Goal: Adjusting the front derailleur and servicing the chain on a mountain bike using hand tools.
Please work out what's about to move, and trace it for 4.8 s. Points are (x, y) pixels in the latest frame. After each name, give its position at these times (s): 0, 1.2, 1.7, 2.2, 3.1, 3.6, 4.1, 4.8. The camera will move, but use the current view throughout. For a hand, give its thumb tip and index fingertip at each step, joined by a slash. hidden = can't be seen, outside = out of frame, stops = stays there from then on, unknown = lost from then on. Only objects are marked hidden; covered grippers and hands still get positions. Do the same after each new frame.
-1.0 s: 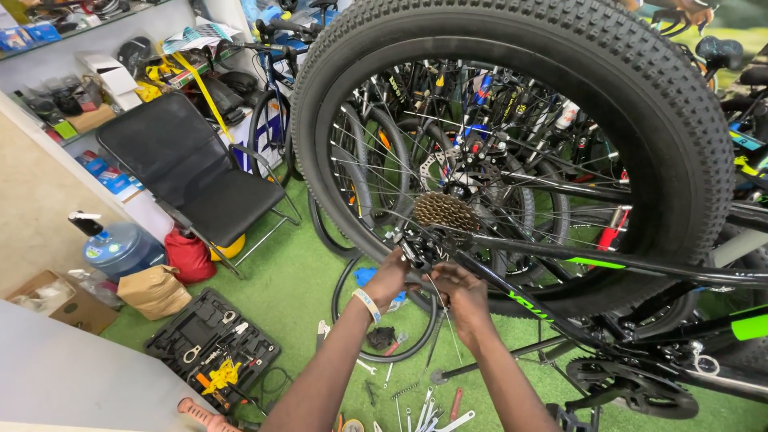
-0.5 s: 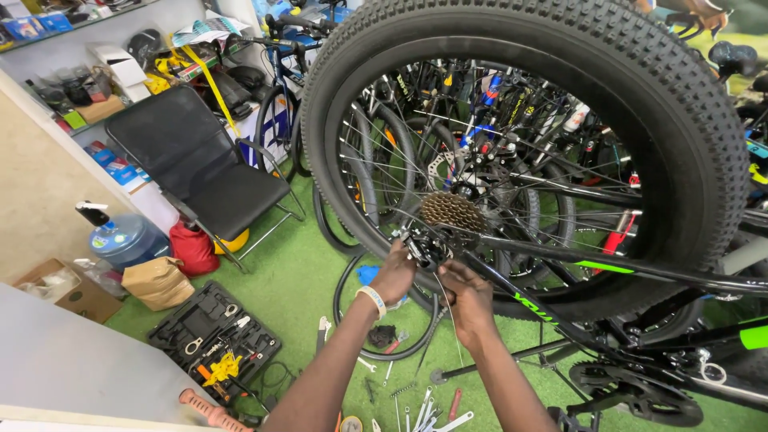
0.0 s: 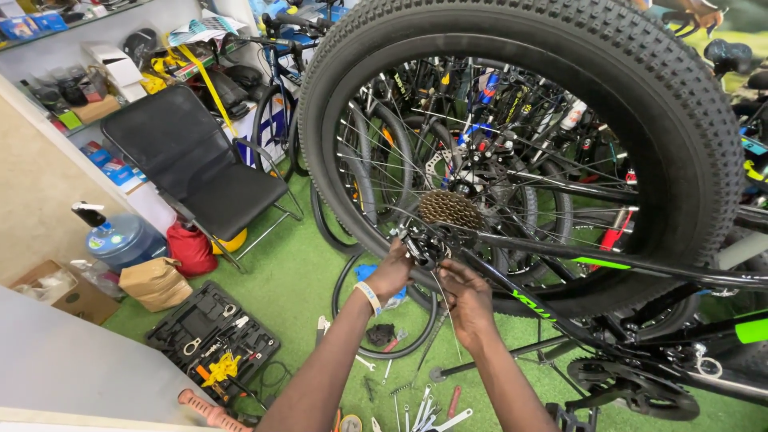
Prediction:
left hand: (412, 258)/(420, 248) (424, 263)/(432, 254) (424, 266)/(429, 251) (426, 269)/(430, 250) (425, 277)/(428, 250) (419, 261)/(423, 240) (415, 255)/(426, 255) (420, 264)/(426, 254)

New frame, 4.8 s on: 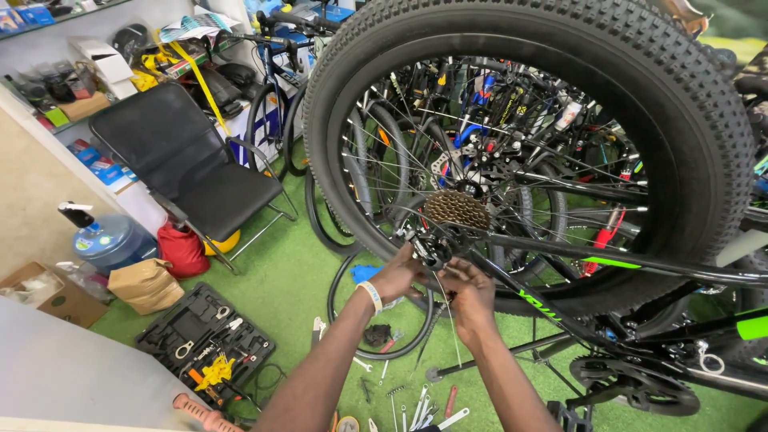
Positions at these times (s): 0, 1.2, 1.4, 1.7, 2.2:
left hand: (425, 264)/(431, 254) (424, 267)/(426, 248) (412, 258)/(420, 241) (411, 257)/(415, 253) (440, 268)/(435, 247)

